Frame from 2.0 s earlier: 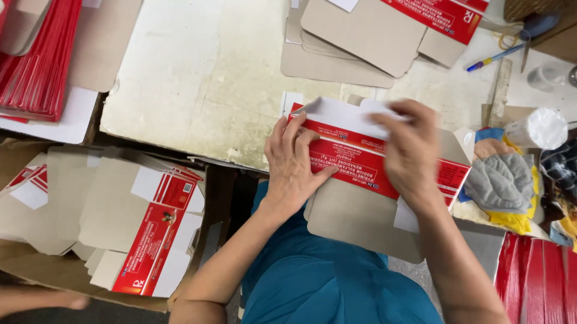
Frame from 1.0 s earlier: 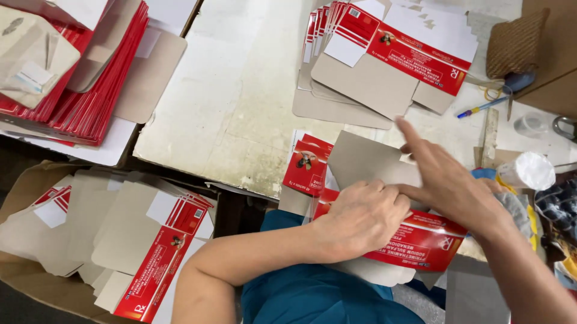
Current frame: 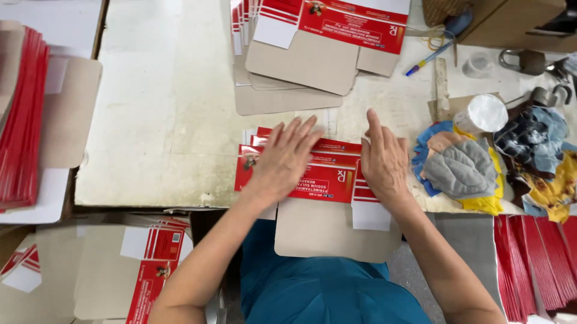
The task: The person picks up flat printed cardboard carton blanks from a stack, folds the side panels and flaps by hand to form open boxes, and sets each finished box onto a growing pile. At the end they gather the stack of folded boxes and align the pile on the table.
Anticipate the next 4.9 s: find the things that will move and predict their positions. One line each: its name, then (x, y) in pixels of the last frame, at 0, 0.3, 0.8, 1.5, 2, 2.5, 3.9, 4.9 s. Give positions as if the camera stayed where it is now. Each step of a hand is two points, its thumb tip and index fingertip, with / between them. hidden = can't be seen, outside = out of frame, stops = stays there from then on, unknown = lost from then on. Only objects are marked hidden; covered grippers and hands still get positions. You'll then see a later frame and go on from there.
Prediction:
red and white cardboard carton: (325, 187) (260, 175) stops
red and white cardboard carton: (329, 31) (329, 31) (329, 58) (397, 178) (354, 178) (322, 182) (336, 178) (339, 178)
left hand: (310, 155)/(313, 135) (343, 171)/(328, 130) (340, 176)/(326, 135) (278, 139)/(266, 112) (266, 138)/(284, 125) (268, 160)/(273, 146) (314, 183)/(279, 143) (310, 182)/(272, 156)
right hand: (365, 140)/(380, 109) (330, 106)/(355, 50) (349, 102)/(336, 64) (501, 144)/(560, 114) (392, 158)/(429, 117) (362, 170)/(405, 129) (433, 149)/(420, 132) (337, 158)/(313, 141)

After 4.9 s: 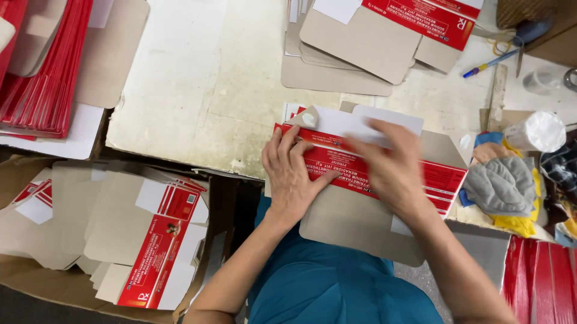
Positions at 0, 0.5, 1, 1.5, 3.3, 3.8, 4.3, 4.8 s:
red and white cardboard carton: (370, 176) (371, 184) (384, 191) (382, 198) (278, 158) stops
red and white cardboard carton: (388, 25) (388, 25) (388, 25) (388, 25) (388, 25) (388, 25) (388, 25) (369, 168)
left hand: (339, 176)/(304, 143) (369, 131)/(384, 88) (414, 196)/(398, 189) (404, 176)/(388, 174) outside (359, 168)/(351, 128) (362, 168)/(350, 129) (343, 167)/(338, 134)
right hand: (374, 154)/(353, 134) (435, 189)/(516, 145) (396, 159)/(403, 83) (474, 127)/(498, 72) (412, 152)/(431, 124) (396, 134)/(418, 91) (358, 88)/(367, 21) (432, 193)/(433, 131)

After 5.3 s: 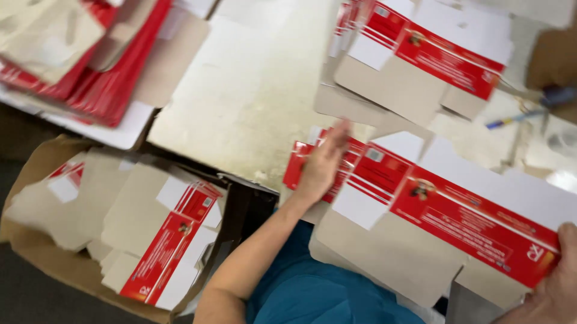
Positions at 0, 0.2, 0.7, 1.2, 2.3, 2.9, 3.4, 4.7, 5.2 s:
red and white cardboard carton: (442, 221) (452, 227) (440, 221) (393, 202) (388, 201) (385, 203) (380, 201) (381, 203) (396, 218)
left hand: (345, 148)/(347, 122) (377, 168)/(373, 131) (365, 146)/(366, 136) (339, 145)/(351, 131) (364, 199)/(342, 145) (363, 202)/(342, 149) (361, 201)/(338, 152) (401, 187)/(398, 177) (423, 210)/(413, 203)
right hand: (563, 236)/(556, 228) outside (535, 195)/(544, 179) (466, 178)/(494, 155) (453, 192)/(504, 164) (495, 199)/(502, 180) (499, 203)/(488, 191) (417, 216)/(441, 159) (414, 170)/(398, 121)

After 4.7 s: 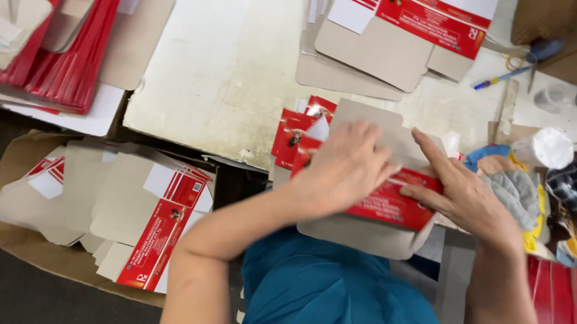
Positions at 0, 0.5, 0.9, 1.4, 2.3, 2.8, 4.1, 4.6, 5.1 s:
red and white cardboard carton: (370, 180) (384, 195) (361, 190) (293, 153) stops
red and white cardboard carton: (404, 34) (404, 34) (404, 34) (404, 34) (383, 175) (432, 197) (378, 168) (378, 175) (377, 175)
left hand: (388, 162)/(384, 151) (411, 182)/(400, 176) (369, 173)/(365, 170) (379, 171)/(378, 124) (335, 147)/(335, 114) (357, 136)/(353, 105) (360, 176)/(334, 119) (357, 179)/(333, 126) (356, 179)/(333, 124)
right hand: (407, 190)/(428, 129) (401, 144)/(381, 93) (481, 152)/(489, 110) (388, 86)/(420, 20) (475, 155)/(549, 120) outside (437, 157)/(499, 123) (569, 172)/(571, 151) (496, 162)/(491, 147)

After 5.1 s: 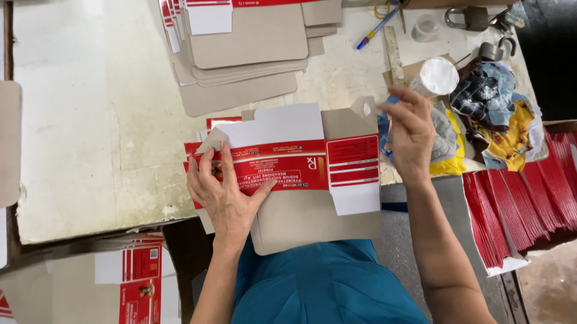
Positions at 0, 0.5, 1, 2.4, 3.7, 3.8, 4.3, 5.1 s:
red and white cardboard carton: (293, 173) (289, 178) (260, 197) (290, 205) (190, 185) stops
red and white cardboard carton: (261, 27) (261, 27) (261, 27) (261, 27) (257, 135) (249, 176) (354, 146) (274, 169)
left hand: (277, 185)/(225, 146) (275, 180)/(231, 166) (272, 187)/(221, 162) (315, 175)/(302, 168) (269, 160)/(251, 135) (270, 159)/(252, 134) (230, 145)/(210, 113) (183, 154)/(207, 136)
right hand: (388, 118)/(376, 108) (285, 140)/(261, 125) (323, 142)/(332, 119) (320, 154)/(282, 90) (314, 172)/(284, 144) (319, 216)/(284, 167) (453, 128)/(450, 92) (326, 141)/(374, 92)

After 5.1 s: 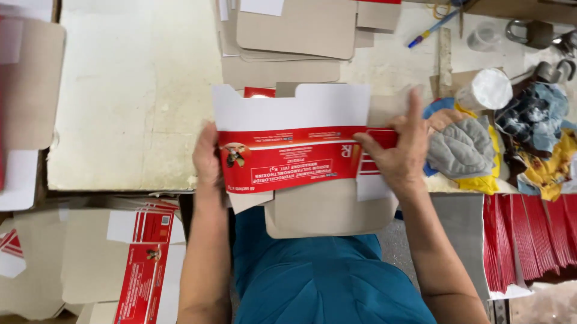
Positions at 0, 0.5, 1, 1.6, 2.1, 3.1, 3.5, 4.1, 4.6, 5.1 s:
red and white cardboard carton: (302, 157) (322, 162) (328, 159) (327, 160) (322, 159) (326, 166) (326, 172) (333, 181) (334, 173) (341, 175)
left hand: (211, 129)/(236, 115) (291, 171)/(253, 122) (296, 171)/(256, 124) (298, 171)/(257, 123) (299, 167)/(256, 129) (307, 129)/(335, 78) (334, 151)/(321, 137) (347, 167)/(332, 165) (349, 163)/(334, 164) (350, 163)/(337, 161)
right hand: (356, 137)/(418, 92) (359, 150)/(406, 104) (486, 108)/(486, 82) (433, 116)/(419, 100) (434, 117)/(428, 115) (410, 140)/(496, 110) (358, 171)/(375, 90) (315, 129)/(277, 73) (317, 134)/(290, 54) (317, 145)/(291, 62)

